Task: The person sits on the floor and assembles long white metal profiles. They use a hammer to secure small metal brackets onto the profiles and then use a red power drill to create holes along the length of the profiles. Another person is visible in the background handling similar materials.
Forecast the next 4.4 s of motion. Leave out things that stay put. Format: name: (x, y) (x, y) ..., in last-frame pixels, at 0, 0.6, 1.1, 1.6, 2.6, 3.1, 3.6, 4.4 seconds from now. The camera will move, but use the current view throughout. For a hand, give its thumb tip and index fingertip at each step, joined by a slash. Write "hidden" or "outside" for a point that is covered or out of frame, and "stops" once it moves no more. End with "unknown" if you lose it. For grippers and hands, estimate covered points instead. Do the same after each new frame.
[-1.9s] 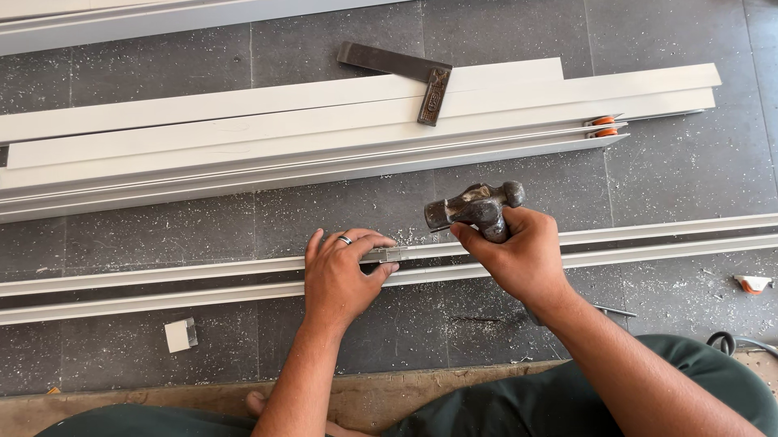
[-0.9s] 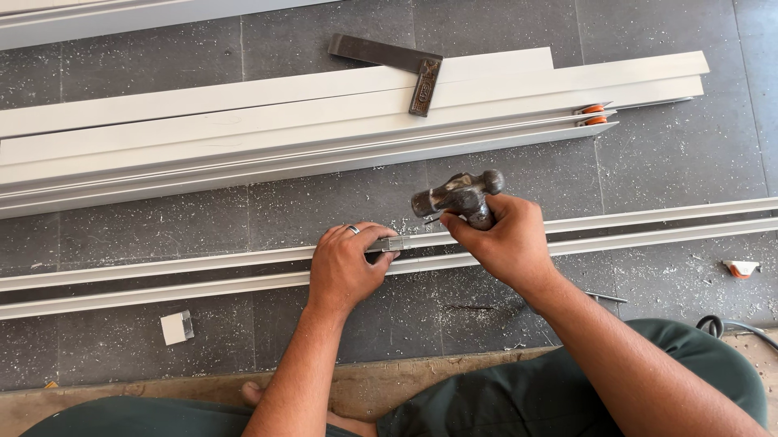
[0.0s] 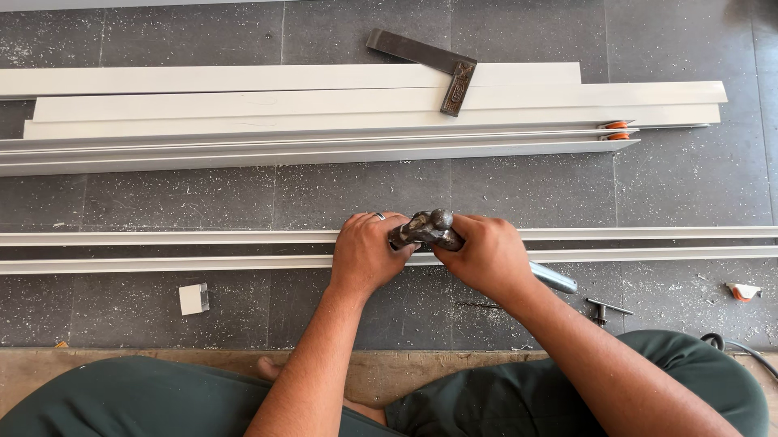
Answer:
ball-peen hammer: (472, 246) (462, 235) (513, 274) (482, 253) (457, 259) (461, 257) (459, 258) (536, 280)
left hand: (411, 245)/(410, 228) (411, 245)/(409, 229) (415, 245)/(413, 229) (413, 242)/(407, 224) (412, 245)/(394, 243) (415, 244)/(399, 236) (415, 241)/(405, 227) (417, 246)/(415, 227)
right hand: (437, 245)/(450, 239) (436, 236)/(458, 235) (468, 245)/(480, 215) (434, 238)/(458, 235) (428, 231)/(454, 240) (428, 231)/(456, 243) (423, 239)/(452, 244) (457, 240)/(472, 215)

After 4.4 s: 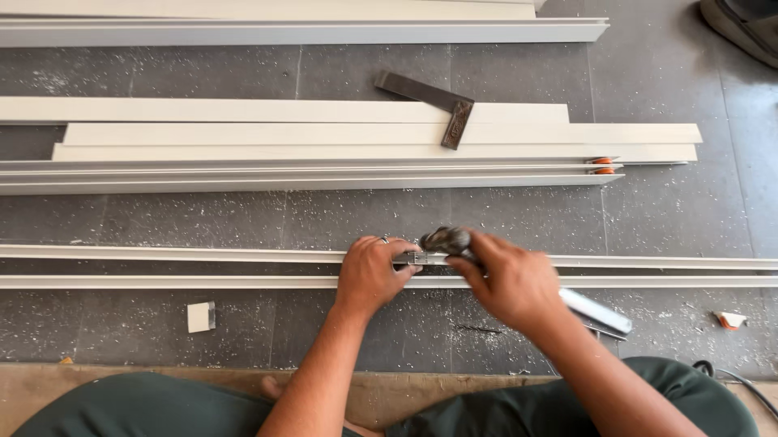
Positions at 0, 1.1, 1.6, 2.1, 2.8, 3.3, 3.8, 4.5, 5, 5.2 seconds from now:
ball-peen hammer: (511, 273) (603, 195) stops
small metal bracket: (415, 257) (394, 207) (340, 226) (340, 222) (342, 227) (345, 229) (367, 217) (374, 209) (367, 205) (358, 199)
long white grooved profile: (440, 271) (440, 271) (433, 260) (421, 261) (414, 255) (433, 257) (426, 250) (420, 243) (416, 239) (408, 241)
left hand: (416, 266)/(415, 247) (400, 219)/(390, 201) (349, 235)/(342, 218) (348, 229)/(338, 215) (351, 232)/(341, 216) (355, 238)/(345, 220) (369, 228)/(361, 212) (377, 229)/(368, 211) (371, 219)/(359, 201) (365, 210)/(350, 194)
right hand: (454, 258)/(468, 235) (467, 234)/(472, 196) (452, 265)/(457, 229) (451, 263)/(459, 224) (447, 262)/(467, 213) (465, 270)/(493, 202) (471, 261)/(470, 232) (456, 269)/(453, 232) (447, 264)/(456, 220) (449, 230)/(457, 225)

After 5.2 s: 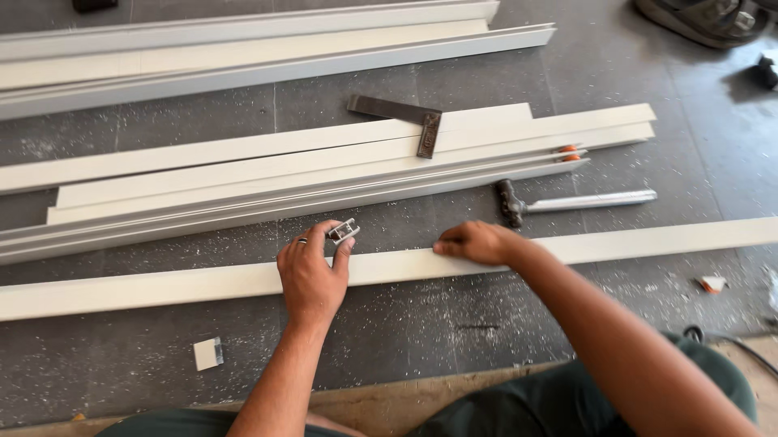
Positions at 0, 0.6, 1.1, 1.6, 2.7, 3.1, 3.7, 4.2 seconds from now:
small metal bracket: (344, 231) (331, 240) (342, 241) (354, 250) (499, 217) (566, 217) (563, 222) hidden
long white grooved profile: (395, 265) (390, 260) (391, 265) (397, 265) (407, 271) (393, 266) (390, 275) outside
left hand: (351, 241)/(337, 228) (342, 242)/(328, 230) (351, 246)/(337, 232) (359, 255)/(348, 239) (397, 286)/(380, 228) (358, 283)/(349, 254) (326, 297)/(321, 250) (288, 192)/(270, 177)
right hand: (432, 250)/(440, 245) (422, 255)/(435, 249) (430, 282)/(433, 245) (421, 280)/(448, 248) (483, 225)/(490, 210) (539, 219)/(558, 188) (424, 239)/(431, 217) (326, 80)/(322, 45)

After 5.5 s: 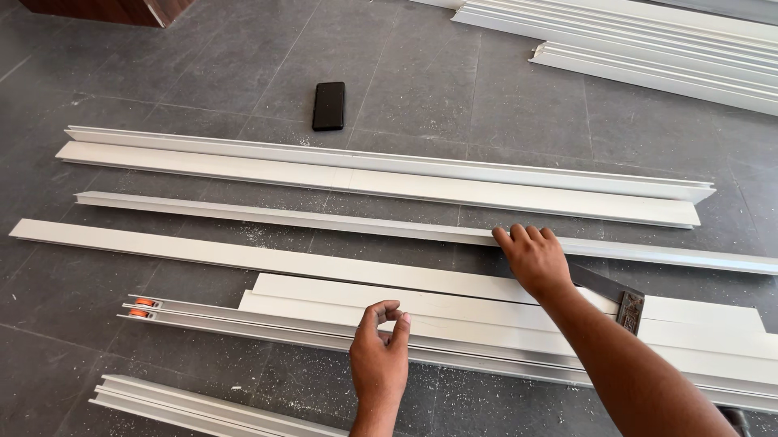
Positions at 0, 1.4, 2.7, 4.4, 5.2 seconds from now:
narrow white channel profile: (419, 232) (444, 243) stops
wide white profile with orange roller: (371, 182) (382, 185) (454, 261) stops
left hand: (406, 318)/(395, 310) (405, 321)/(396, 315) (495, 382)/(480, 361) outside outside
right hand: (514, 249)/(502, 231) (489, 214)/(500, 185) (637, 309)/(637, 296) unknown

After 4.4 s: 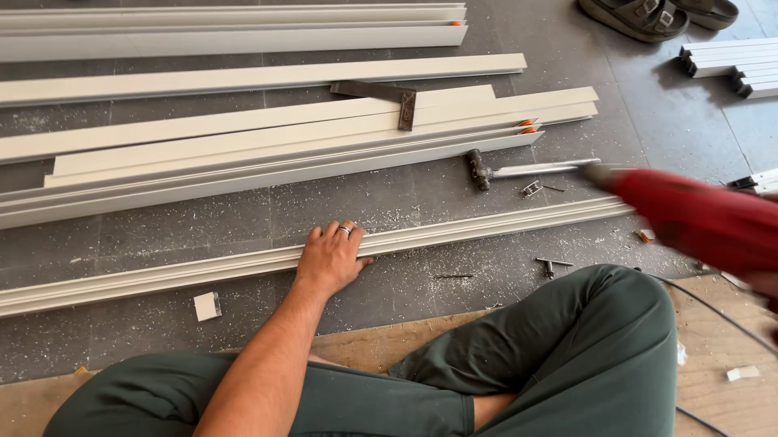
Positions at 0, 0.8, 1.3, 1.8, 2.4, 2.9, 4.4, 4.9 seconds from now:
red power drill: hidden (479, 219) (483, 223) (479, 224) (449, 221) (435, 222) (445, 220) (441, 217)
left hand: (371, 264)/(358, 232) (380, 262)/(377, 231) (383, 262)/(378, 231) (382, 262)/(377, 231) (382, 262)/(380, 233) stops

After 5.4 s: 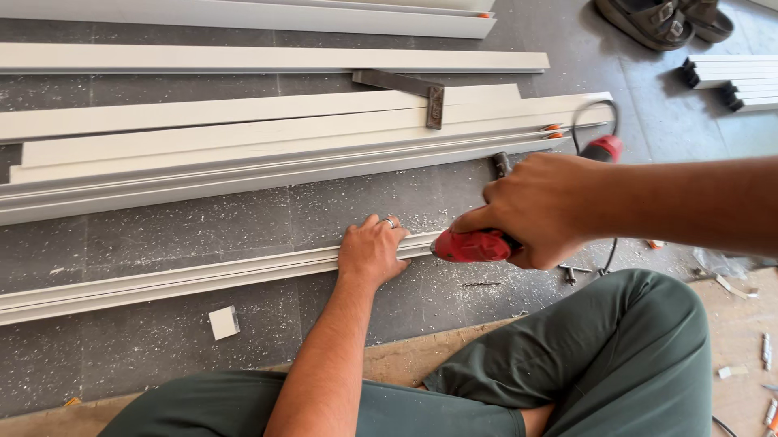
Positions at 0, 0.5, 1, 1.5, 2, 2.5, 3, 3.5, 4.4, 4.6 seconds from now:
red power drill: (498, 237) (511, 235) (508, 230) (514, 224) (511, 227) (502, 228) (493, 234) (492, 233) (511, 221) (530, 209)
right hand: (515, 256)/(450, 233) (540, 265)/(487, 212) (530, 263)/(484, 207) (540, 259)/(493, 204) (533, 260)/(491, 206) (517, 257)/(491, 205) (519, 261)/(470, 217) (522, 257)/(460, 223) (539, 252)/(487, 201) (556, 244)/(511, 183)

